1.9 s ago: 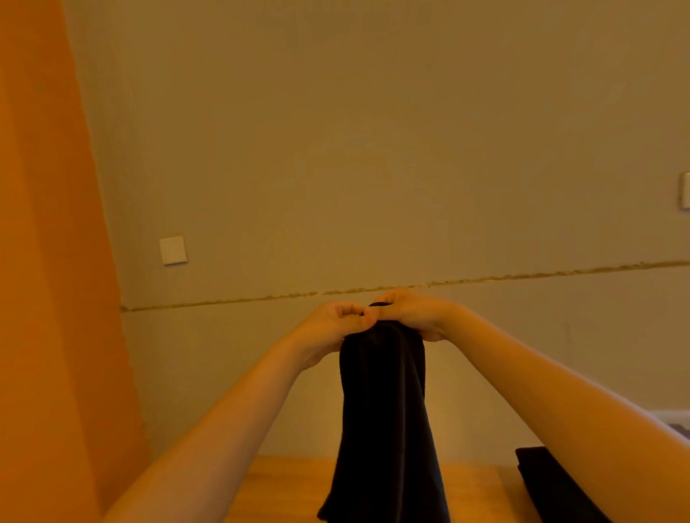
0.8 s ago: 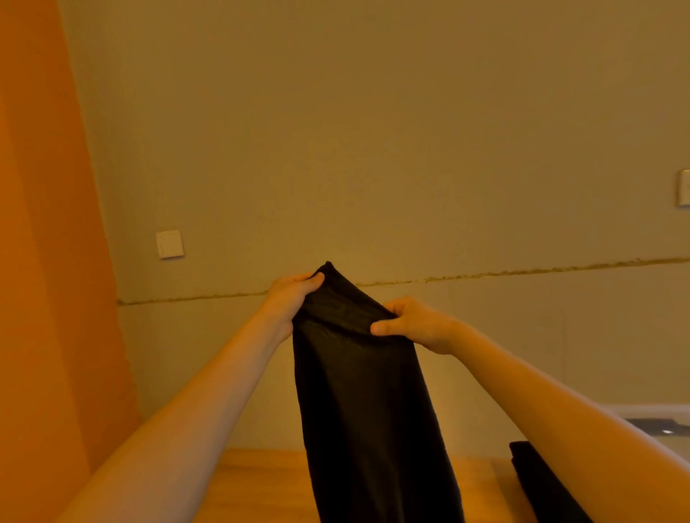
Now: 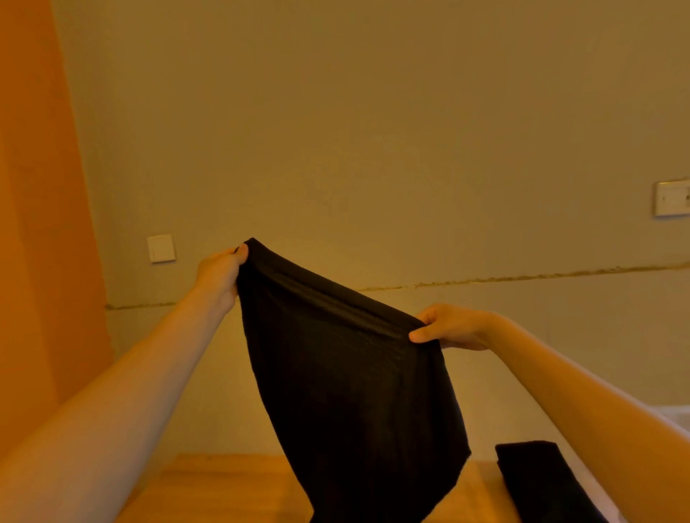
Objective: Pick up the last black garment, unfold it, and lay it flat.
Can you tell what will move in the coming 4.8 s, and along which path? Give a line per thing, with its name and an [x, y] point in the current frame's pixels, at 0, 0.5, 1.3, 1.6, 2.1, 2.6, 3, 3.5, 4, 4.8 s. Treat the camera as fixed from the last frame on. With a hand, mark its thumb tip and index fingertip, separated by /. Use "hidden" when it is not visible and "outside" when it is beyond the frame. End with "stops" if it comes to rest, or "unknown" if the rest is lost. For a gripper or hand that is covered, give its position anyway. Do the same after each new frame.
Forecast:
black sleeveless shirt: [350, 394] [353, 366] [368, 278] [363, 252] [367, 255] [367, 265] [367, 288] [366, 315] [365, 281] outside
left hand: [248, 246]/[254, 249] [227, 232]/[232, 231] [214, 155]/[216, 153] [205, 132]/[213, 136] [186, 129]/[193, 133] [202, 140]/[197, 141] [192, 154]/[196, 156] [234, 227]/[237, 227] [234, 172]/[231, 169] [99, 455]/[109, 460]
right hand: [404, 338]/[400, 342] [451, 281]/[456, 292] [516, 138]/[515, 153] [524, 119]/[511, 131] [529, 96]/[526, 109] [525, 106]/[525, 121] [526, 121]/[524, 137] [492, 202]/[489, 207] [492, 146]/[487, 145] [585, 400]/[574, 418]

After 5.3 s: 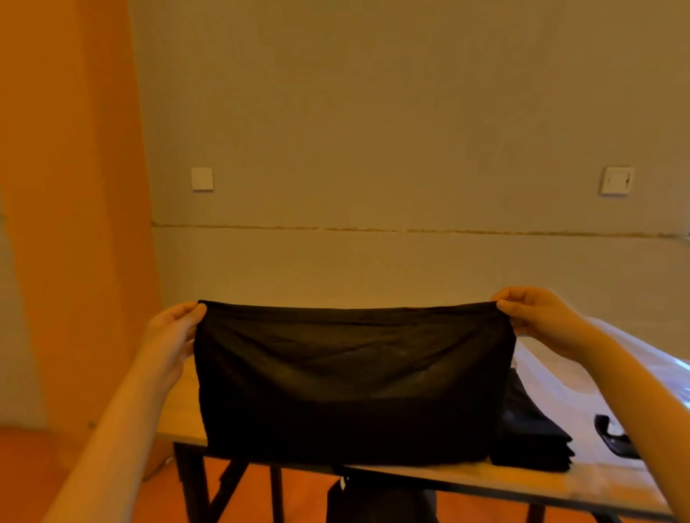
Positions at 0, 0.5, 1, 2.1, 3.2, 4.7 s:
black sleeveless shirt: [351, 394] [356, 402] [354, 405] [345, 392] [345, 395] [356, 408]
left hand: [204, 304]/[213, 306] [253, 327]/[259, 330] [306, 354]/[299, 341] [271, 323]/[269, 324] [310, 361]/[300, 344] [230, 437]/[249, 432]
right hand: [484, 303]/[487, 315] [456, 331]/[452, 338] [388, 352]/[388, 342] [413, 324]/[415, 322] [374, 358]/[381, 343] outside/[441, 493]

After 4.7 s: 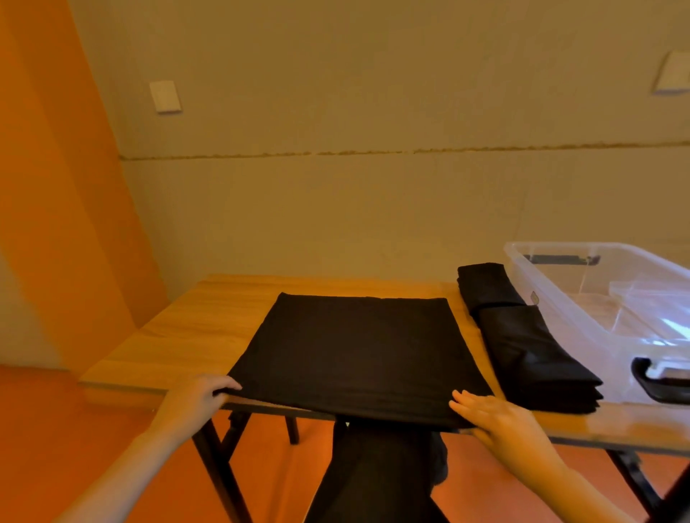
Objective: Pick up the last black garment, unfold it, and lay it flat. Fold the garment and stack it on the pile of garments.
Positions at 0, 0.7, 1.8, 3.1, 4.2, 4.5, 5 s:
black sleeveless shirt: [361, 356] [354, 263] [354, 254] [342, 337] [344, 343] [349, 353] [348, 345]
left hand: [227, 391]/[247, 385] [224, 183]/[230, 192] [194, 113]/[200, 118] [280, 306]/[272, 293] [262, 447]/[286, 395] [255, 416]/[282, 385] [243, 376]/[254, 382]
right hand: [475, 484]/[453, 436] [491, 183]/[486, 183] [518, 108]/[511, 112] [390, 300]/[400, 287] [407, 423]/[401, 358] [415, 458]/[411, 422] [442, 376]/[433, 380]

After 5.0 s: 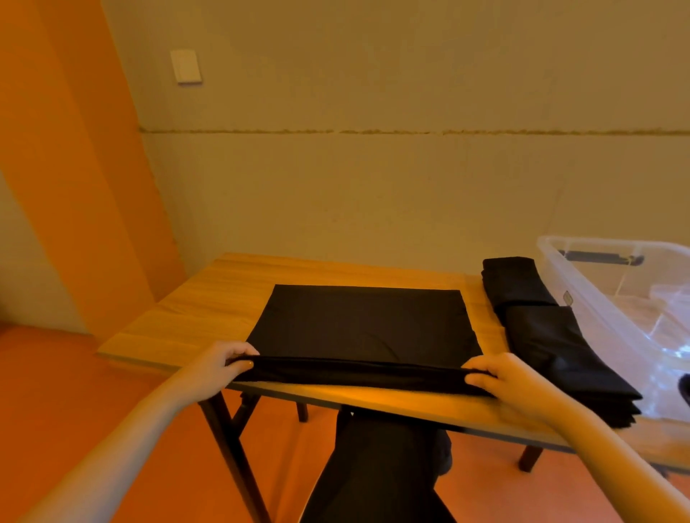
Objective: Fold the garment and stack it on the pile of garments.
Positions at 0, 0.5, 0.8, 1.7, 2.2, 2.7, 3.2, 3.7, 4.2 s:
black sleeveless shirt: [364, 336] [368, 345] [366, 329] [364, 332] [363, 327] [369, 315] [374, 313] [384, 311] [387, 314]
left hand: [255, 360]/[266, 368] [252, 322]/[258, 330] [272, 284]/[274, 288] [273, 296]/[268, 288] [331, 314]/[308, 295] [323, 284]/[298, 271] [342, 287]/[310, 272] [373, 292]/[358, 272] [401, 397]/[391, 353]
right hand: [463, 376]/[453, 380] [467, 333]/[460, 338] [453, 296]/[460, 299] [464, 297]/[465, 294] [396, 308]/[402, 290] [440, 312]/[454, 297] [425, 317]/[429, 307] [424, 346]/[421, 321] [435, 400]/[421, 357]

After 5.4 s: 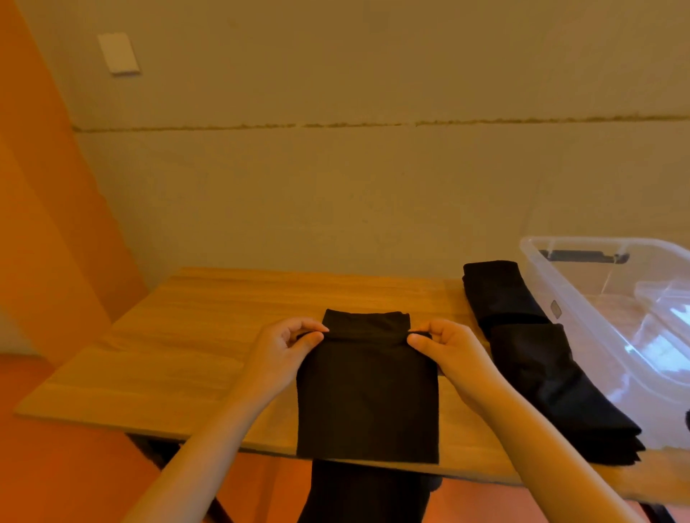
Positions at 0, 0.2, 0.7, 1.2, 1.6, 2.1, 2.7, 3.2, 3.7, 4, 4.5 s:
black sleeveless shirt: [368, 388] [366, 363] [369, 367] [370, 354] [370, 359] [367, 358] [368, 356] [367, 336] [368, 334] [367, 344] [364, 355]
left hand: [319, 329]/[329, 329] [332, 296]/[337, 293] [334, 313]/[332, 309] [334, 293]/[334, 292] [332, 300]/[333, 297] [330, 298]/[330, 295] [350, 312]/[344, 293] [366, 370]/[361, 329] [341, 359]/[347, 347] [334, 334]/[342, 333] [331, 328]/[321, 318]
right hand: [408, 336]/[400, 334] [393, 299]/[390, 296] [392, 312]/[390, 301] [392, 294]/[392, 286] [395, 301]/[394, 296] [396, 297]/[394, 294] [380, 308]/[387, 289] [361, 367]/[364, 332] [415, 357]/[396, 353] [400, 375]/[389, 360] [395, 331]/[396, 330]

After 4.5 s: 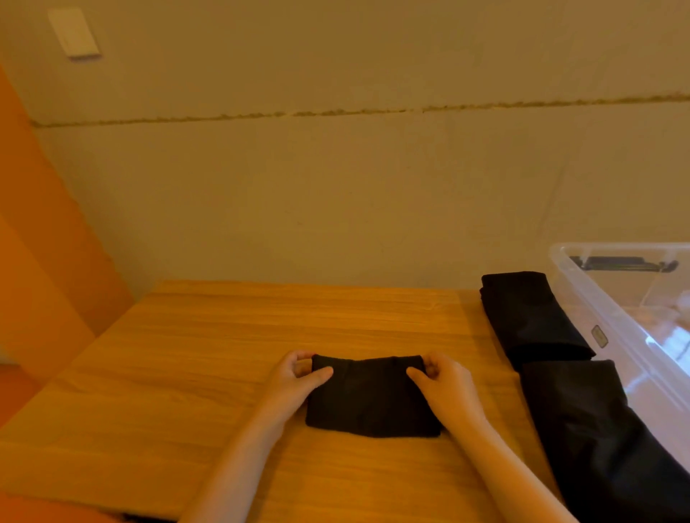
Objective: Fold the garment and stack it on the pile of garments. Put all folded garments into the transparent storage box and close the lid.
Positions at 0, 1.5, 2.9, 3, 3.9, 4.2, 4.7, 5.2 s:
black sleeveless shirt: [371, 396] [380, 397] [441, 396] [441, 360] outside outside [634, 312] [621, 311]
left hand: [331, 364]/[319, 350] [343, 370]/[329, 343] [428, 343]/[409, 318] [435, 312]/[426, 280] [687, 150]/[678, 156] [637, 216]/[624, 220] [623, 288]/[578, 249] [623, 286]/[577, 254]
right hand: [408, 365]/[409, 363] [415, 396]/[432, 361] [446, 362]/[474, 306] [448, 328]/[465, 285] outside/[671, 175] outside [628, 302]/[611, 306] [602, 318]/[595, 301]

